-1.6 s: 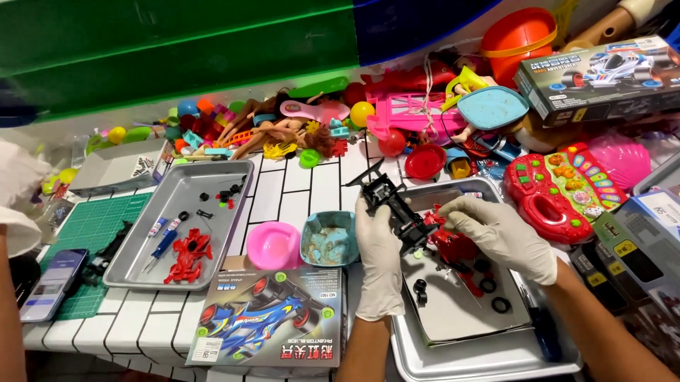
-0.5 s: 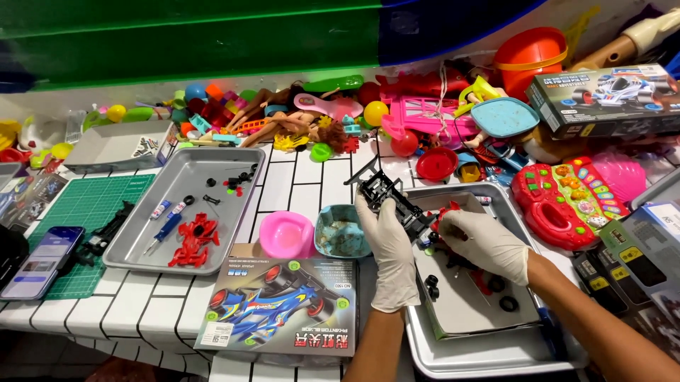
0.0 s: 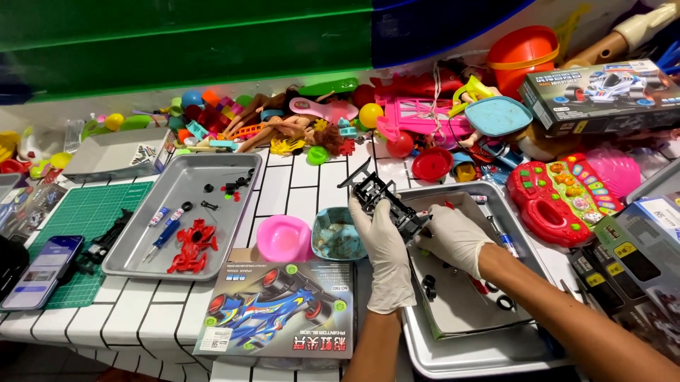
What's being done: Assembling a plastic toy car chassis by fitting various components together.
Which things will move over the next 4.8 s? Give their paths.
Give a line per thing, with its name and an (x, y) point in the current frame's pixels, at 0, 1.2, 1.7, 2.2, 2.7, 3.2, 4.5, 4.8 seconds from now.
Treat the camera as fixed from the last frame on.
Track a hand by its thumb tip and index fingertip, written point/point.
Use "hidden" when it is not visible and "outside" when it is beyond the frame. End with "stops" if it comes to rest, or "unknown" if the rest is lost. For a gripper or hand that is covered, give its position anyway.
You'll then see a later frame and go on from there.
black toy car chassis: (389, 205) (487, 276) (490, 276) (479, 284) stops
small silver and blue motor: hidden (509, 188) (497, 193) (491, 198) (473, 219) (464, 216) (477, 228) (481, 225)
left hand: (383, 198)/(350, 194) (477, 274)/(472, 235) (497, 271)/(479, 230) (481, 237)/(464, 242) (493, 228)/(482, 206) (469, 217)/(466, 201) (492, 230)/(489, 214) (494, 232)/(491, 212)
right hand: (417, 245)/(431, 230) (510, 190)/(512, 186) (488, 200)/(494, 190) (486, 208)/(490, 192) (469, 227)/(469, 209) (476, 213)/(474, 207) (477, 236)/(478, 224) (479, 233)/(477, 207)

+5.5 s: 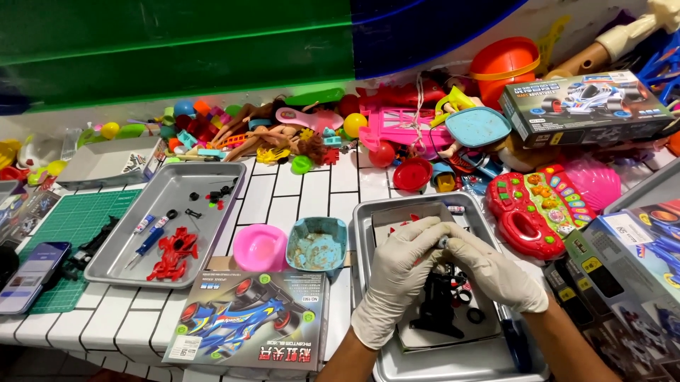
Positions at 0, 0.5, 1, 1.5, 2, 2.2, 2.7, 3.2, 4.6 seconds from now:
black toy car chassis: (438, 300) (438, 300) (438, 300) (438, 300) (438, 300) (438, 300) (438, 300) (438, 300) (445, 268)
small silver and blue motor: (443, 242) (448, 244) (452, 244) (437, 233) (423, 223) (433, 232) (448, 212) hidden (465, 204)
left hand: (446, 245)/(446, 226) (449, 242)/(455, 228) (457, 241)/(450, 220) (462, 250)/(462, 233) (434, 225)/(428, 209) (444, 228)/(443, 220) (432, 254)/(427, 234) (424, 255)/(429, 240) (447, 260)/(430, 213)
right hand: (431, 242)/(422, 221) (442, 243)/(422, 235) (444, 235)/(424, 221) (427, 239)/(418, 217) (423, 251)/(432, 214) (427, 246)/(438, 225) (455, 228)/(447, 222) (447, 249)/(432, 223) (454, 219)/(450, 184)

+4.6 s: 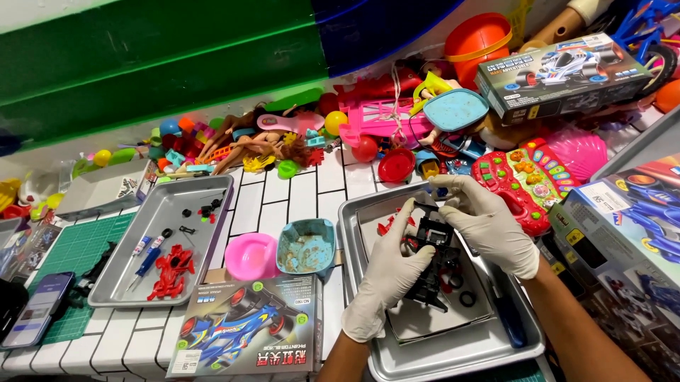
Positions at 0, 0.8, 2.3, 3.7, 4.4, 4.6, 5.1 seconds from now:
black toy car chassis: (430, 258) (412, 247) (404, 253) (413, 249) stops
small silver and blue motor: (441, 192) (440, 193) (411, 217) (417, 221) stops
left hand: (430, 250)/(411, 204) (414, 235)/(399, 206) (400, 225)/(400, 209) (408, 221)/(407, 213) stops
right hand: (431, 209)/(424, 174) (438, 204)/(433, 184) (418, 225)/(421, 205) (414, 221)/(414, 213) (418, 219)/(421, 201) (419, 217)/(418, 205) (415, 222)/(420, 209)

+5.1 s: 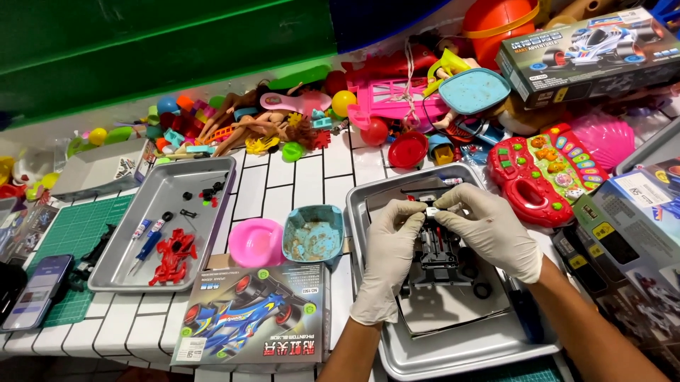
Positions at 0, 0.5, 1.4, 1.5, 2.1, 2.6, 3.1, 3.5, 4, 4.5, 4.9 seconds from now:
black toy car chassis: (437, 244) (434, 246) (434, 243) (434, 242) (437, 243) (385, 219) (381, 214) (375, 207) (370, 208) stops
small silver and blue motor: (432, 212) (430, 210) (430, 212) (430, 213) (436, 216) (406, 206) (373, 195) (362, 190) (358, 190) stops
red toy car body shell: hidden hidden hidden hidden hidden (427, 228) (443, 201) (442, 254) (432, 253) stops
left hand: (425, 209)/(424, 200) (425, 211)/(423, 201) (418, 211)/(409, 196) (419, 214)/(406, 199) (428, 217)/(413, 199) (376, 205)/(357, 192) (374, 206)/(353, 187) (362, 205)/(337, 187) (358, 205)/(332, 188) stops
right hand: (431, 211)/(437, 197) (431, 209)/(431, 195) (432, 211)/(431, 199) (433, 215)/(431, 203) (441, 216)/(452, 203) (435, 267)/(424, 221) (464, 195)/(458, 197) (443, 225)/(442, 230) (437, 308)/(454, 298) (452, 293)/(466, 285) (467, 263)/(458, 252)

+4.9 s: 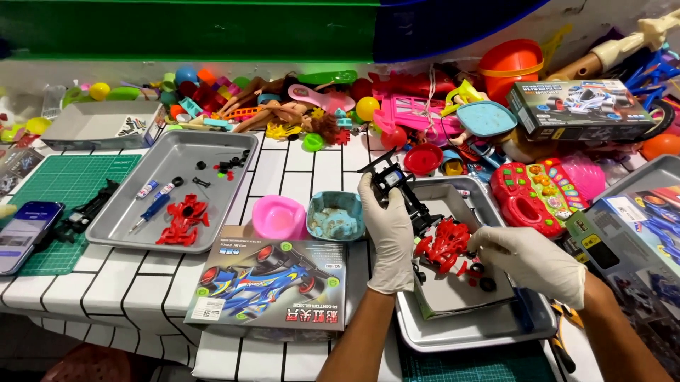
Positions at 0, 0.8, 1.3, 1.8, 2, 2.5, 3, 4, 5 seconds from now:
black toy car chassis: (402, 196) (396, 193) (393, 192) (395, 196) (397, 200) (400, 204) (405, 200) (457, 245) (459, 252)
red toy car body shell: (447, 245) (436, 236) (437, 209) (458, 209) (459, 195) (444, 199) stops
left hand: (391, 189)/(370, 172) (388, 186)/(363, 170) (385, 184)/(359, 168) (389, 192)/(364, 175) (391, 193)/(366, 177) (395, 195)/(369, 179) (397, 195)/(373, 177) (456, 206)/(452, 202) (469, 198)/(476, 218)
right hand: (482, 256)/(474, 247) (451, 247)/(447, 224) (455, 220)/(453, 207) (474, 207)/(471, 192) (490, 206)/(478, 194) (463, 245)/(463, 248) (427, 244)/(426, 237) (477, 203)/(478, 200) (481, 215)/(472, 208)

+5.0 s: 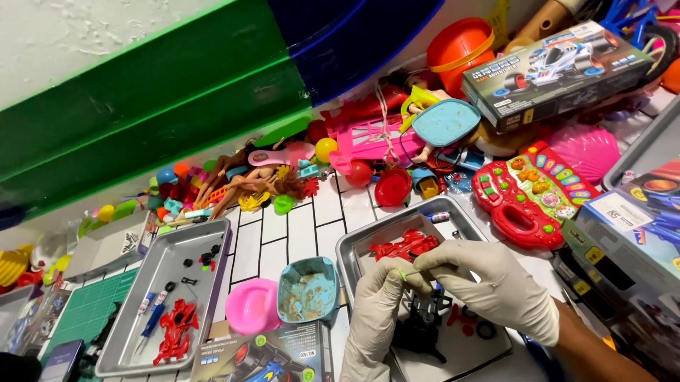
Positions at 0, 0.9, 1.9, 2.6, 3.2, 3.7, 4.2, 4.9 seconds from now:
small light green gear: (403, 276) (412, 275) (414, 287) (401, 276) (403, 265) (406, 263) (410, 266) (402, 264)
left hand: (398, 270)/(420, 283) (408, 271)/(418, 272) (410, 284)/(421, 273) (397, 266)/(404, 259) (407, 267)/(403, 256) (410, 269)/(404, 256) (415, 271)/(409, 258) (407, 267)/(400, 248)
right hand: (433, 270)/(419, 266) (453, 263)/(437, 238) (440, 270)/(426, 264) (429, 269)/(417, 262) (432, 264)/(420, 256) (435, 263)/(419, 254) (432, 266)/(421, 257) (426, 265)/(421, 260)

